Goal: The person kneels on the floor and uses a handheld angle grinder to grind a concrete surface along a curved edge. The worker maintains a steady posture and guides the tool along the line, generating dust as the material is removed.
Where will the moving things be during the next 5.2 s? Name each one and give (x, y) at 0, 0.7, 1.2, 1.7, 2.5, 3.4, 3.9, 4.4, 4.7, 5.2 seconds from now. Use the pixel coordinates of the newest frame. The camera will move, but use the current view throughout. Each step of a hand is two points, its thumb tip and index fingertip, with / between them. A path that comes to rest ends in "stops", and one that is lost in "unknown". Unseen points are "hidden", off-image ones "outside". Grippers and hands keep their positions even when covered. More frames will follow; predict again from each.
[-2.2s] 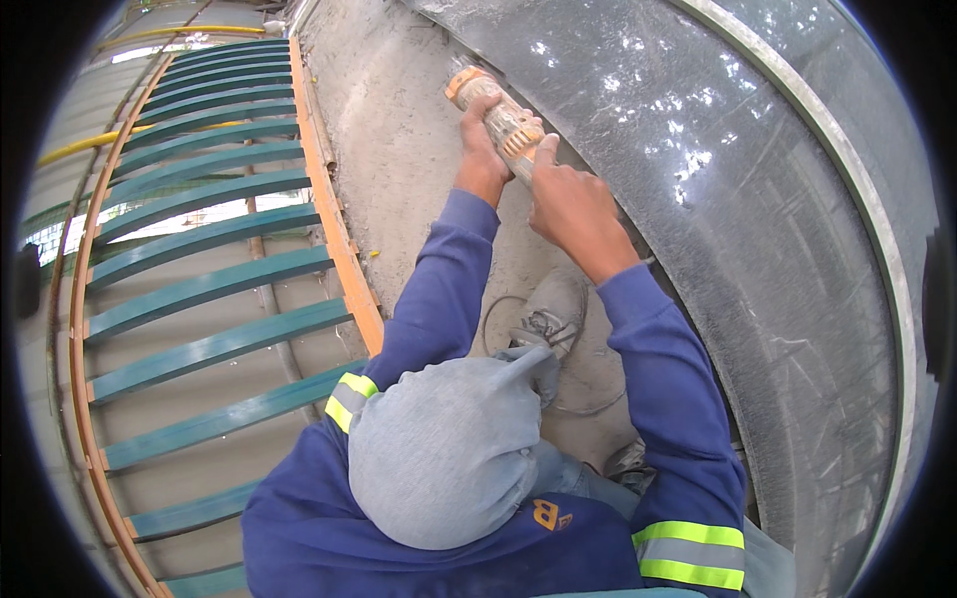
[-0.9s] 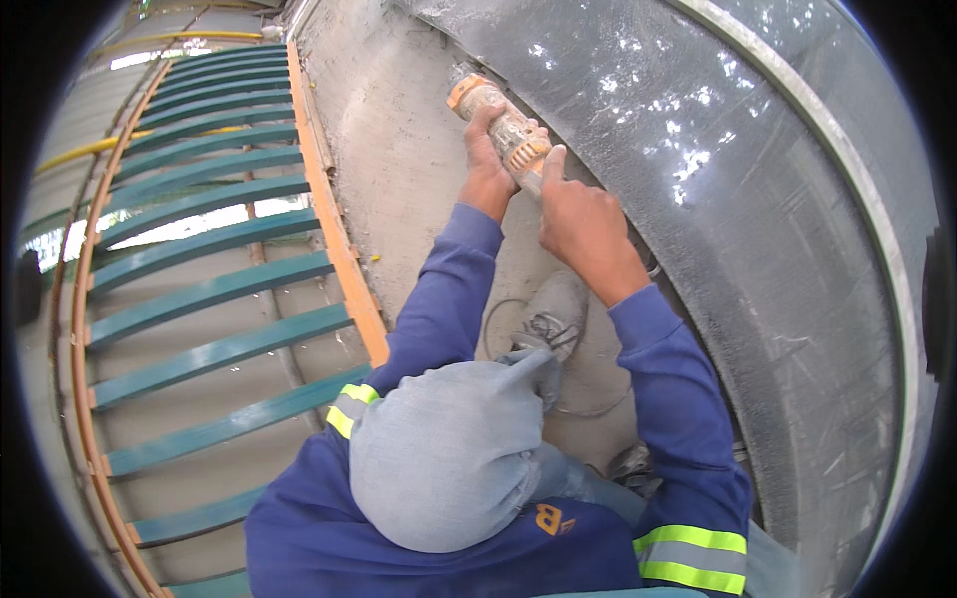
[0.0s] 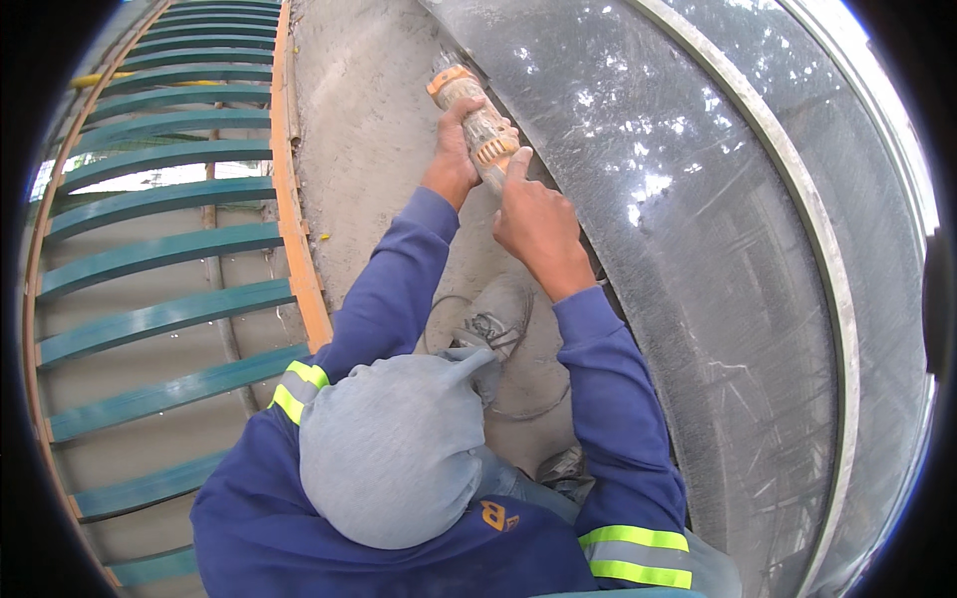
right hand: (511, 211)/(534, 153) (521, 219)/(539, 160) (521, 218)/(539, 159) (525, 225)/(541, 162) (526, 228)/(542, 165) (507, 205)/(528, 148) (517, 221)/(539, 160) (519, 219)/(537, 160) (513, 210)/(531, 153) (523, 223)/(540, 164)

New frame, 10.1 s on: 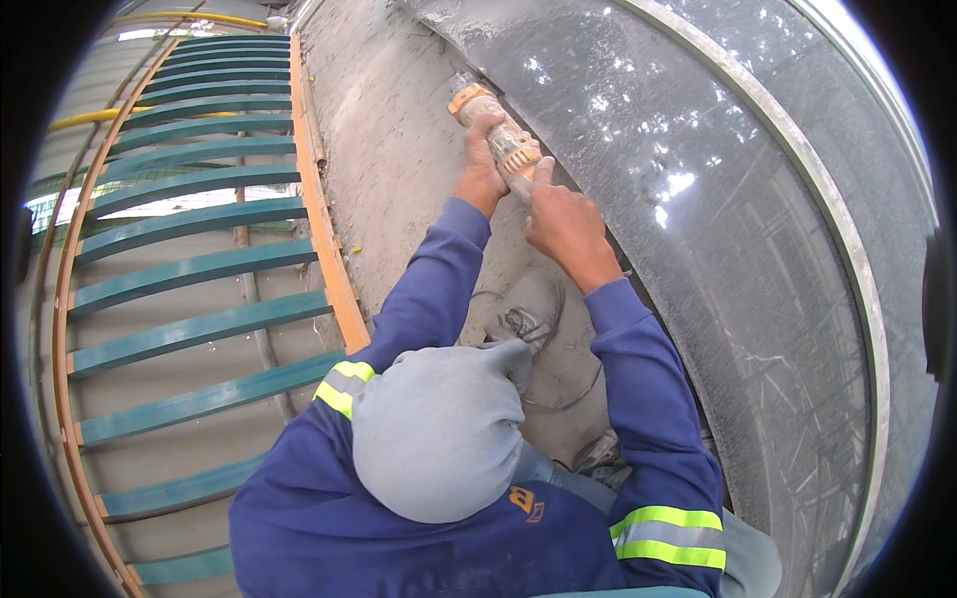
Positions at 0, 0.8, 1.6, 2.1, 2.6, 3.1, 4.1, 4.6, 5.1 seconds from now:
right hand: (541, 219)/(556, 163) (543, 222)/(557, 165) (541, 226)/(558, 166) (547, 233)/(563, 178) (539, 219)/(552, 179) (552, 230)/(558, 197) (550, 230)/(560, 194) stops

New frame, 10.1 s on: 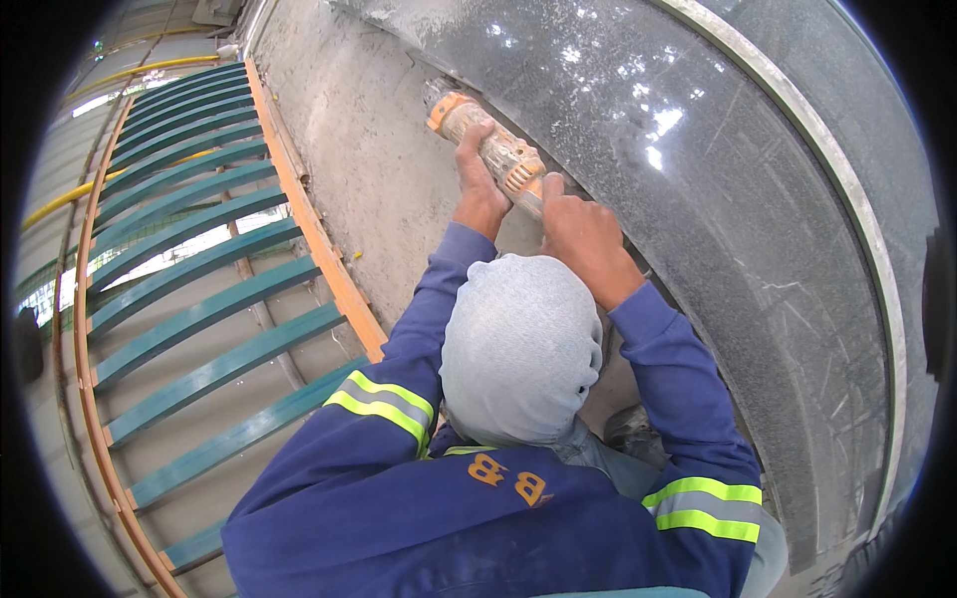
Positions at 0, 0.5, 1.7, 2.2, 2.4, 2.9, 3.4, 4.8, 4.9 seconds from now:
left hand: (487, 125)/(505, 130) (480, 119)/(498, 124) (479, 115)/(495, 119) (486, 122)/(502, 125) (481, 117)/(497, 119) (483, 119)/(497, 120) (485, 119)/(502, 119) (478, 111)/(495, 114) (478, 110)/(493, 113)
right hand: (558, 232)/(563, 195) (546, 219)/(547, 189) (543, 215)/(550, 181) (551, 227)/(561, 197) (553, 227)/(556, 191) (557, 228)/(562, 193) (562, 229)/(563, 193) (544, 216)/(549, 182) (543, 216)/(548, 181)

